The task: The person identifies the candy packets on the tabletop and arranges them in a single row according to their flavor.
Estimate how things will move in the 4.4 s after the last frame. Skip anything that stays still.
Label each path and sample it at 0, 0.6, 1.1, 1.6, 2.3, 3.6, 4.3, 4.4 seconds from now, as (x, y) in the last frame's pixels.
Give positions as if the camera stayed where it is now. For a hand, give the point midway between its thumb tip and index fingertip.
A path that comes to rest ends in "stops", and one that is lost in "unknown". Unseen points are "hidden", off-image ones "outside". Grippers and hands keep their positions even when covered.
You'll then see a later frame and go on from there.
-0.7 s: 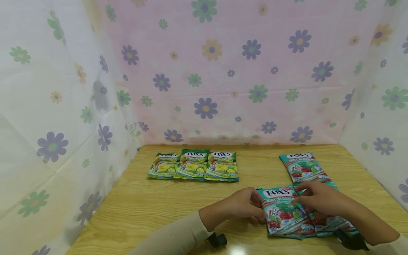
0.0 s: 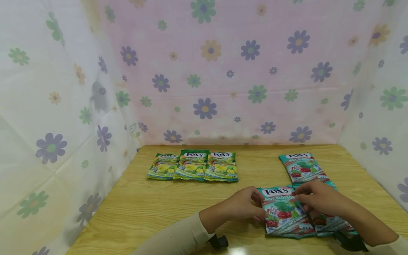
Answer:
teal Fox's mint candy packet: (284, 211) (280, 202) (276, 185) (268, 172) (258, 164) (254, 164) stops
left hand: (261, 207) (257, 196) (256, 182) (250, 169) (241, 161) (237, 160) stops
right hand: (289, 195) (285, 186) (279, 172) (271, 160) (264, 154) (261, 157) (258, 160) (258, 161)

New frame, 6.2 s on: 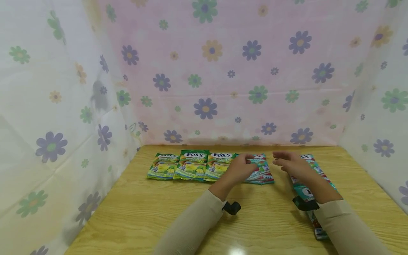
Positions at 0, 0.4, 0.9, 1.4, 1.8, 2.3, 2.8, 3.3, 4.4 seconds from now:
teal Fox's mint candy packet: (309, 167) (309, 167) (309, 167) (304, 169) (304, 169) (303, 168) (297, 165) (292, 166) (287, 166)
left hand: (252, 160) (272, 154) (289, 156) (289, 157) (288, 157) (287, 156) (282, 153) (276, 152) (271, 152)
right hand: (268, 156) (291, 146) (313, 151) (312, 155) (312, 153) (311, 151) (305, 150) (299, 150) (294, 152)

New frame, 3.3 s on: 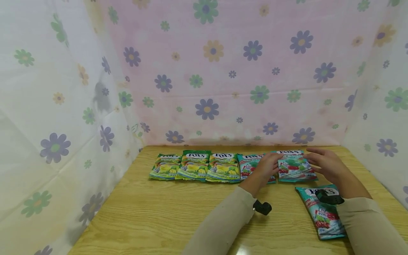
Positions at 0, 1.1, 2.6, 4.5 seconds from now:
teal Fox's mint candy packet: (324, 210) (324, 210) (324, 210) (334, 210)
left hand: (278, 152) (273, 152) (279, 155) (312, 207)
right hand: (301, 150) (296, 152) (296, 153) (338, 197)

